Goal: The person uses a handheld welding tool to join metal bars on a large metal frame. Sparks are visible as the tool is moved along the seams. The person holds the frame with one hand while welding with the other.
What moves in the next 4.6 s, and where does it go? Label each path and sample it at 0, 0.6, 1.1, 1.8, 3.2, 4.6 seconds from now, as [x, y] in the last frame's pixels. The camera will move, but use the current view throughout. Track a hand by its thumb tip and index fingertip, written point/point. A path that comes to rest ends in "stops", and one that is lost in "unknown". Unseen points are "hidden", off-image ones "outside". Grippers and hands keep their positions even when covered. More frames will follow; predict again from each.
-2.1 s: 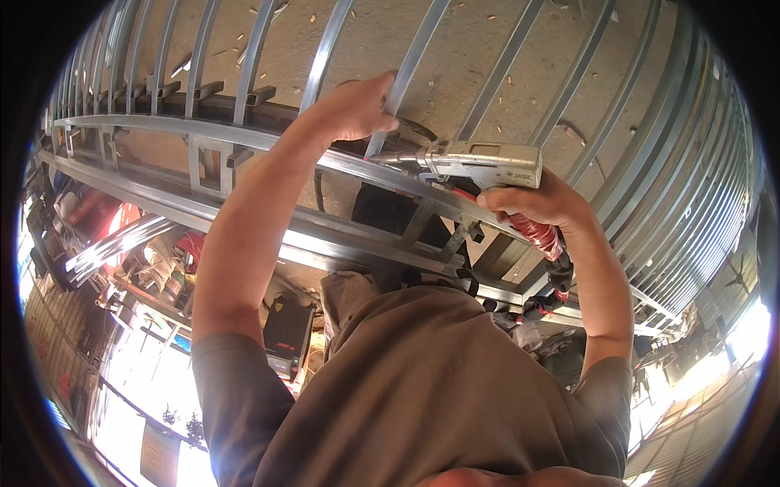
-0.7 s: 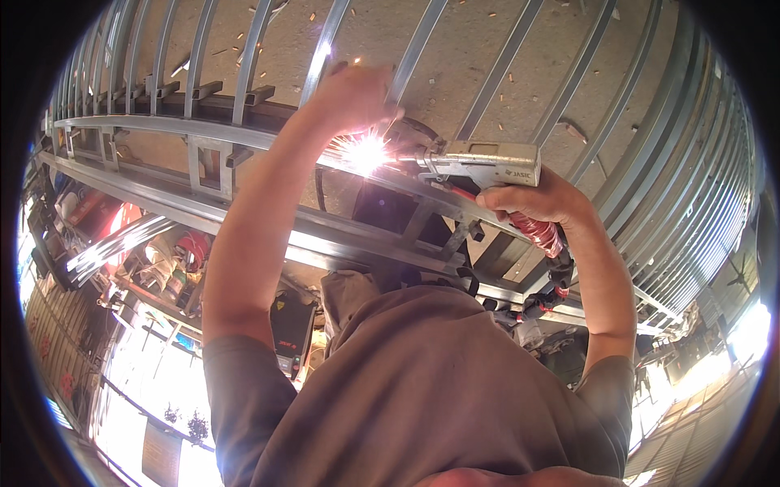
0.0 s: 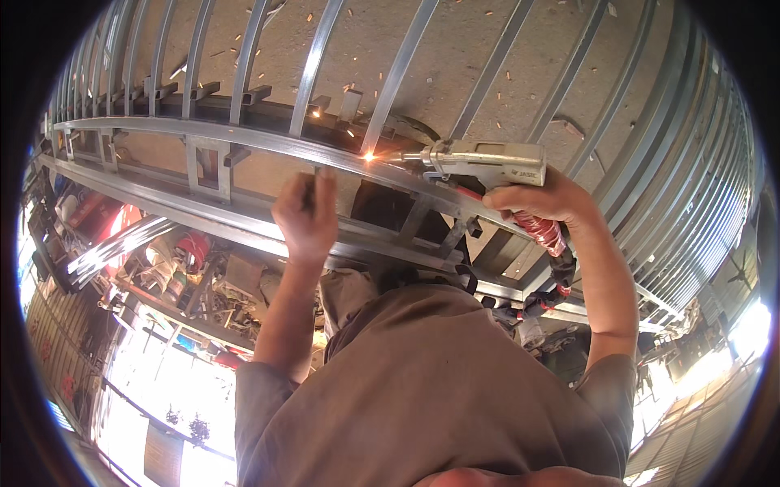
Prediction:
silver handheld laser welding gun: [485, 162] [538, 185] [530, 183] [529, 186] [541, 196] [528, 244]
left hand: [329, 172]/[324, 195] [453, 145]/[440, 99] [447, 152]/[443, 111] [444, 149]/[436, 115] [389, 116]/[377, 100] [358, 246]/[348, 252]
right hand: [490, 204]/[480, 173] [539, 222]/[531, 198] [534, 221]/[518, 193] [531, 222]/[516, 191] [544, 234]/[529, 202] [526, 276]/[522, 223]

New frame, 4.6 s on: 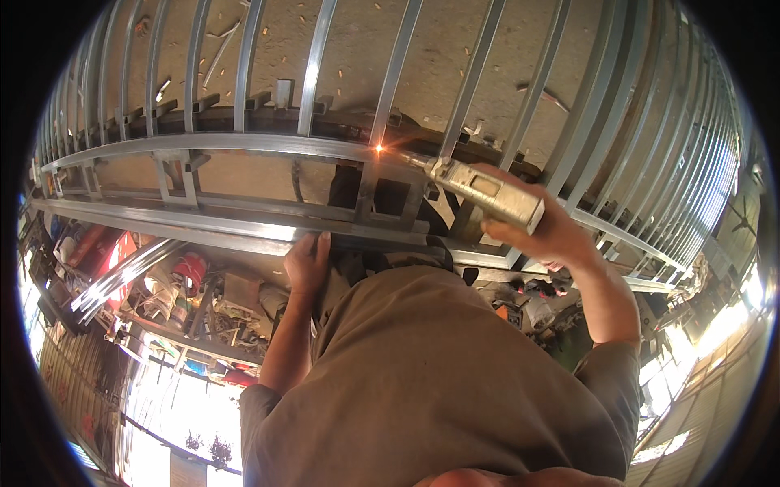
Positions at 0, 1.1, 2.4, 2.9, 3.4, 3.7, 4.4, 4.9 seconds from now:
silver handheld laser welding gun: [485, 192] [494, 280] [676, 342] [571, 192] [564, 195] [548, 186] [538, 202] [568, 198]
left hand: [325, 234]/[318, 242] [335, 228]/[323, 241] [338, 199]/[332, 196] [338, 200]/[327, 198] stops
right hand: [491, 228]/[475, 171] [476, 294]/[499, 252] [640, 372]/[655, 345] [574, 230]/[565, 185] [561, 226]/[555, 173] [550, 215]/[543, 165] [541, 229]/[535, 180] [556, 230]/[556, 203]

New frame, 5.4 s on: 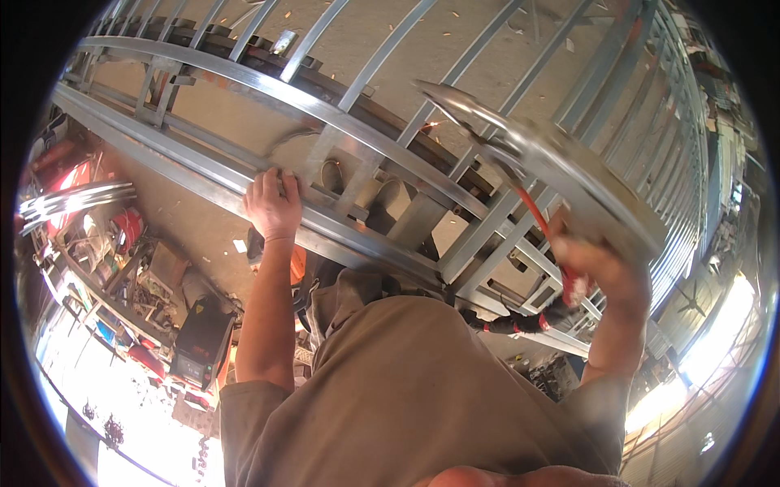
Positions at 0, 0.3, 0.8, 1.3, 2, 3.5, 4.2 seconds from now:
silver handheld laser welding gun: [567, 170] [461, 115] [453, 112] [452, 115] [453, 117] [488, 137] [501, 161]
right hand: [556, 248]/[556, 220] [462, 158]/[456, 142] [453, 151]/[441, 137] [452, 152]/[442, 139] [454, 155]/[443, 141] [492, 179]/[482, 165] [504, 198]/[495, 185]

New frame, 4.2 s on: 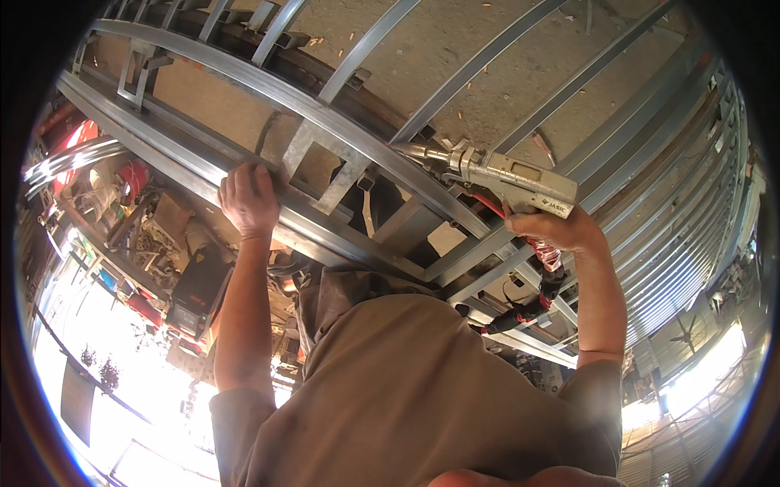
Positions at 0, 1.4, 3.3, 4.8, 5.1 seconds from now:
silver handheld laser welding gun: [518, 180] [520, 188] [533, 222] [536, 229] [575, 251]
left hand: [261, 167]/[253, 164] [259, 167]/[252, 162] [483, 145]/[473, 131] [483, 141]/[471, 126] [433, 106]/[412, 87]
right hand: [510, 227]/[505, 205] [514, 233]/[505, 200] [534, 263]/[522, 226] [535, 270]/[527, 235] [558, 290]/[556, 258]

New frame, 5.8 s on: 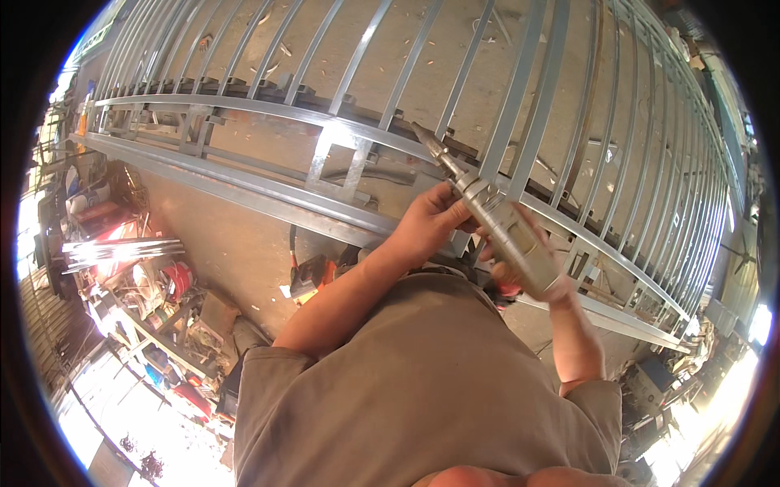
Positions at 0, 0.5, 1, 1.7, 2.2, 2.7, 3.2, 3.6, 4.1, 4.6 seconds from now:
silver handheld laser welding gun: [506, 229] [439, 249] [356, 180] [360, 182] [358, 182] [358, 184] [362, 187] [394, 205] [399, 200] [397, 199]
left hand: [473, 206]/[482, 194] [359, 173]/[329, 142] [368, 169]/[328, 139] [368, 168]/[331, 140] [361, 170]/[333, 139] [363, 168]/[331, 140] [367, 173]/[330, 141] [348, 181]/[323, 162] [346, 179]/[324, 166] [346, 179]/[325, 169]
right hand: [493, 273]/[502, 205] [433, 273]/[444, 215] [368, 206]/[355, 151] [376, 208]/[359, 158] [371, 207]/[357, 159] [368, 206]/[356, 156] [373, 214]/[360, 159] [406, 234]/[391, 173] [412, 231]/[398, 172] [405, 229]/[396, 170]

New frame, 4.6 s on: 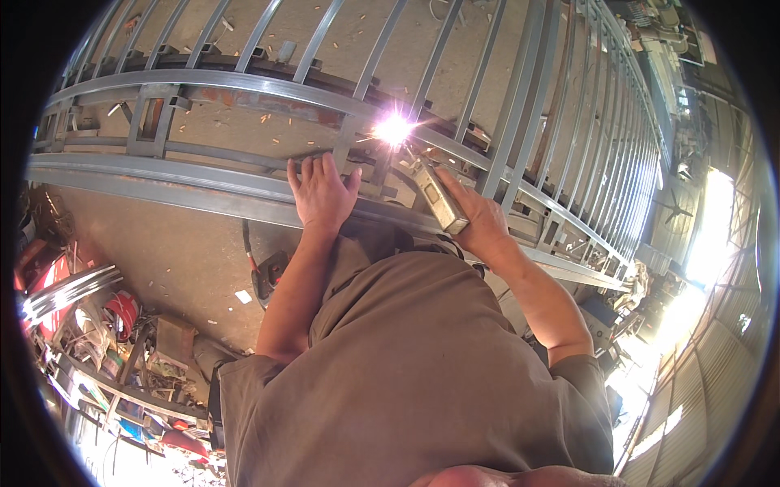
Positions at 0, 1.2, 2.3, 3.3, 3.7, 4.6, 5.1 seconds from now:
silver handheld laser welding gun: [436, 195] [449, 197] [487, 212] [424, 161] [407, 173] stops
left hand: [356, 172]/[329, 160] [353, 170]/[325, 155] [221, 186]/[201, 214] [209, 190]/[209, 222] [213, 183]/[216, 212] [219, 178]/[221, 205] [218, 177]/[221, 206]
right hand: [440, 223]/[440, 167] [452, 222]/[450, 168] [489, 241]/[479, 185] [436, 186]/[414, 138] [415, 194]/[402, 143] stops

